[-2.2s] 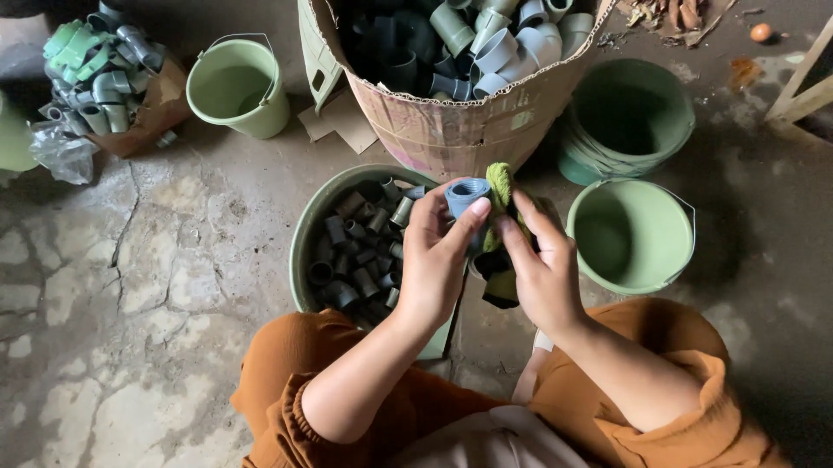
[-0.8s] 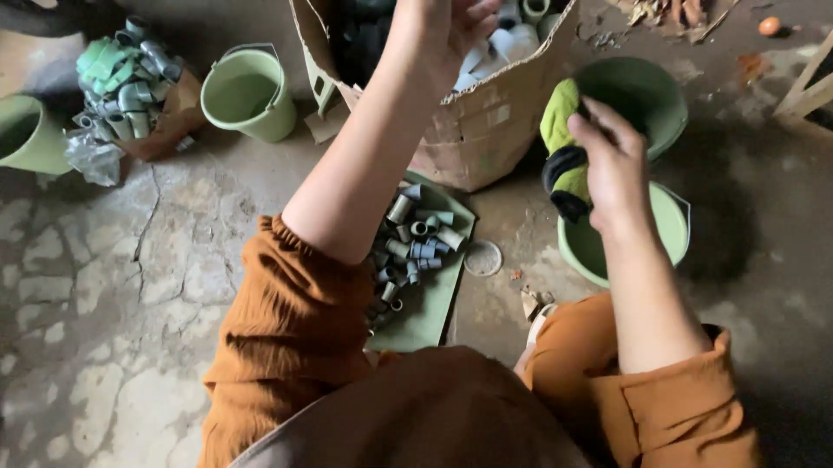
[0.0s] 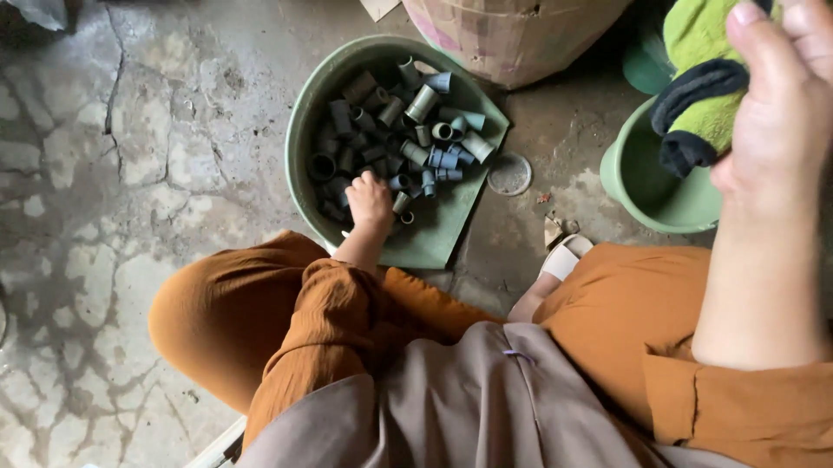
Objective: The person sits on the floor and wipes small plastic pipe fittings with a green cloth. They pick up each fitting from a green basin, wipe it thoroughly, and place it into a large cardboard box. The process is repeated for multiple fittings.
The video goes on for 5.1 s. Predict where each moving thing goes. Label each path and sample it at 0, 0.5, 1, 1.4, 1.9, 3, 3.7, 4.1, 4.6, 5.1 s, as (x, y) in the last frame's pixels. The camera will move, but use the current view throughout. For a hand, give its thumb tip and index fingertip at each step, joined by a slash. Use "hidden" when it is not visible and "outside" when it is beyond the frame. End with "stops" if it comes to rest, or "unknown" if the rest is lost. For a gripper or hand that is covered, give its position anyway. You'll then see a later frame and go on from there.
green cloth with dark trim: (703, 81) (709, 67) (714, 72) (676, 111) (515, 86) (516, 128) (553, 190) (503, 191) (486, 123) (527, 112)
blue-grey pipe elbow: hidden hidden (344, 189) (410, 146) (461, 103) (444, 87) (457, 100) (427, 54) (405, 63) (460, 127)
left hand: (383, 195)/(381, 186) (365, 192)/(364, 181) (370, 181)/(368, 179) (420, 168)/(392, 141) (491, 77)/(492, 82) (438, 65)/(440, 51) (399, 49)/(448, 37) (390, 22)/(404, 2) (337, 7)/(408, 29) (432, 36)/(488, 71)
right hand: (739, 14)/(744, 17) (739, 18)/outside (750, 13)/outside (718, 34)/(694, 61) (508, 100)/(512, 39) (517, 128)/(497, 103) (533, 104)/(520, 79) (497, 146)/(478, 162) (486, 151)/(465, 139) (534, 121)/(528, 82)

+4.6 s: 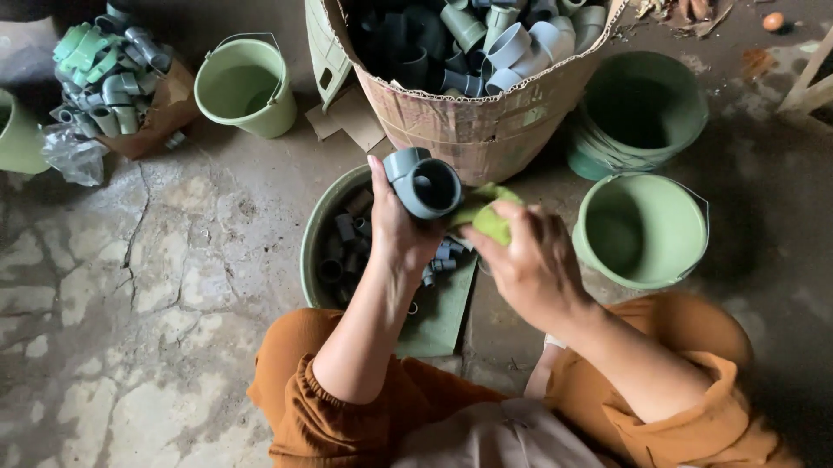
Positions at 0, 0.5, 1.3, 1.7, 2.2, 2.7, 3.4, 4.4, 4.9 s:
green cloth with dark trim: (487, 216) (521, 204) (503, 230) (523, 211) (509, 207) (499, 206) (542, 181) (519, 195) (497, 267)
blue-grey pipe elbow: (422, 182) (470, 221) (460, 216) (480, 194) (464, 186) (483, 182) (470, 201) (476, 201) (481, 199)
left hand: (372, 153)/(422, 160) (443, 164)/(483, 181) (416, 162)/(472, 158) (430, 174)/(429, 171) (431, 170)/(449, 165) (458, 195)/(491, 204) (449, 165)/(475, 176) (483, 203)/(472, 193) (495, 208)/(465, 170)
right hand: (490, 236)/(473, 229) (527, 210)/(517, 186) (510, 218)/(497, 196) (515, 218)/(520, 174) (495, 237)/(494, 213) (481, 247)/(473, 222) (551, 175)/(539, 161) (521, 224)/(510, 192) (511, 210)/(486, 195)

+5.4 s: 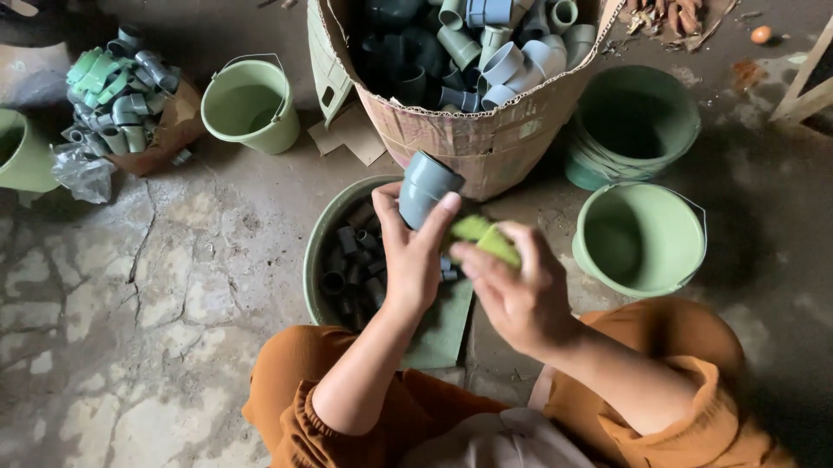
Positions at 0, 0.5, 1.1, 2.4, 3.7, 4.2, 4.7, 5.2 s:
green cloth with dark trim: (484, 238) (524, 225) (548, 213) (588, 190) (615, 159) (608, 166) (532, 205) (502, 216)
blue-grey pipe elbow: (428, 192) (461, 204) (466, 214) (485, 219) hidden (444, 94) stops
grey-green straight pipe coupling: hidden hidden hidden hidden hidden (404, 251) (511, 231) (485, 242)
left hand: (453, 199)/(413, 188) (463, 202)/(460, 175) (484, 237)/(458, 183) (502, 233)/(491, 208) (387, 291)/(364, 301) (407, 251)/(411, 251) (519, 257)/(507, 213) (478, 224)/(488, 203)
right hand: (472, 266)/(458, 246) (528, 213)/(518, 199) (568, 198)/(562, 168) (608, 179)/(613, 153) (628, 133)/(634, 111) (626, 139)/(629, 117) (537, 206)/(530, 172) (496, 239)/(480, 214)

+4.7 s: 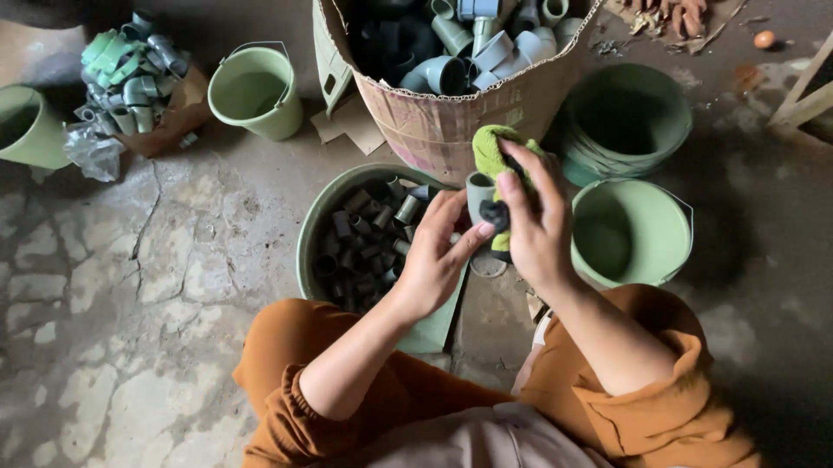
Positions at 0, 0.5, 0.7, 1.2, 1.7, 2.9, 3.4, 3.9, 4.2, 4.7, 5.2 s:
green cloth with dark trim: (501, 175) (473, 185) (459, 208) (475, 201) (489, 197) (472, 213) (465, 202) (451, 231) (442, 224) (467, 202) (456, 217)
grey-green straight pipe coupling: (483, 202) (467, 215) (444, 168) (462, 173) (476, 190) (444, 188) (438, 202) (425, 197) (422, 187) (442, 185) (427, 205)
left hand: (489, 227)/(482, 187) (454, 197)/(466, 179) (431, 186)/(442, 169) (453, 203)/(450, 161) (460, 212)/(451, 172) (455, 197)/(445, 178) (442, 193)/(448, 180) (443, 191)/(414, 177) (394, 176)/(409, 186) (432, 195)/(422, 169) (441, 205)/(417, 187)
right hand: (505, 176)/(501, 145) (467, 208)/(453, 183) (467, 233)/(444, 224) (464, 230)/(470, 174) (450, 220)/(486, 155) (464, 215)/(465, 176) (464, 227)/(460, 178) (447, 249)/(442, 197) (443, 243)/(438, 192) (467, 215)/(457, 175) (457, 232)/(452, 182)

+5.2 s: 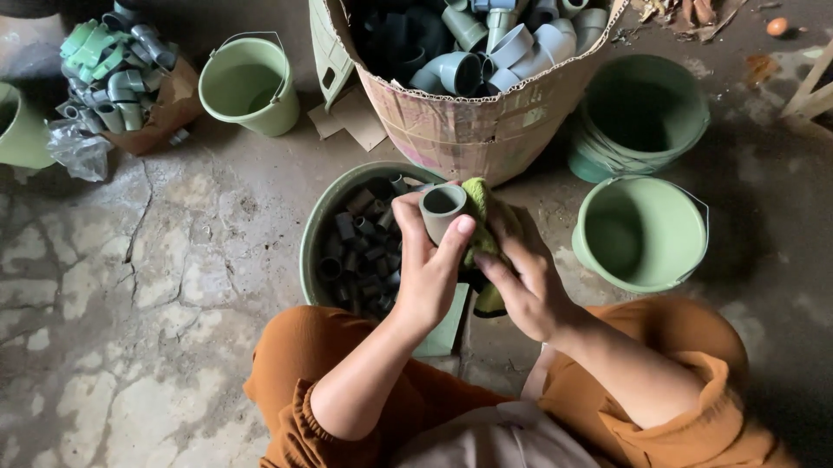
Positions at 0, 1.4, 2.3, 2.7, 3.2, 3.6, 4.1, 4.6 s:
green cloth with dark trim: (482, 234) (516, 226) (674, 127) (667, 145) (635, 140) (631, 145) (587, 161) (488, 222)
grey-green straight pipe coupling: (444, 214) (410, 199) (582, 17) stops
blue-grey pipe elbow: (331, 264) (331, 264) (331, 264) (331, 264) (335, 247) (340, 249) (465, 236) (423, 217)
left hand: (465, 220)/(436, 199) (451, 205)/(412, 189) (601, 184)/(598, 197) (427, 299)/(429, 295) (340, 266)/(335, 257) (347, 277)/(341, 268) (419, 196)/(422, 204) (439, 202)/(448, 191)
right hand: (484, 251)/(478, 196) (520, 238)/(499, 215) (704, 103)/(702, 112) (697, 112)/(677, 106) (657, 117)/(646, 97) (653, 123)/(643, 108) (604, 137)/(599, 119) (476, 255)/(472, 223)

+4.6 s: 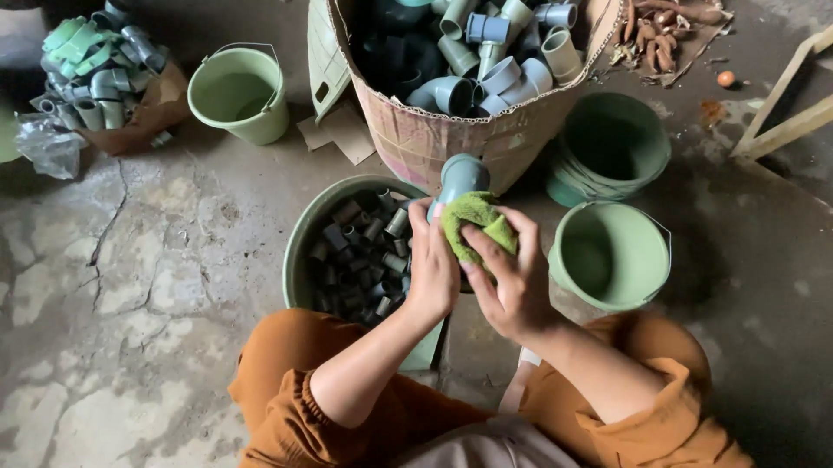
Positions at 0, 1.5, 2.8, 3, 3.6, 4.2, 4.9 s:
green cloth with dark trim: (478, 227) (516, 197) (553, 228) (570, 221) (512, 218) (510, 227) (495, 237)
blue-grey pipe elbow: (461, 185) (425, 201) (525, 256) (546, 250) (473, 211) (449, 209) (442, 218)
left hand: (432, 208)/(440, 200) (385, 193)/(414, 204) (522, 277)/(514, 231) (533, 284)/(493, 213) (468, 226)/(469, 210) (459, 224)/(436, 196) (418, 204)/(445, 201)
right hand: (466, 258)/(463, 228) (507, 217)/(506, 207) (536, 295)/(528, 209) (557, 273)/(546, 207) (477, 252)/(514, 182) (487, 247)/(493, 223) (486, 245)/(481, 228)

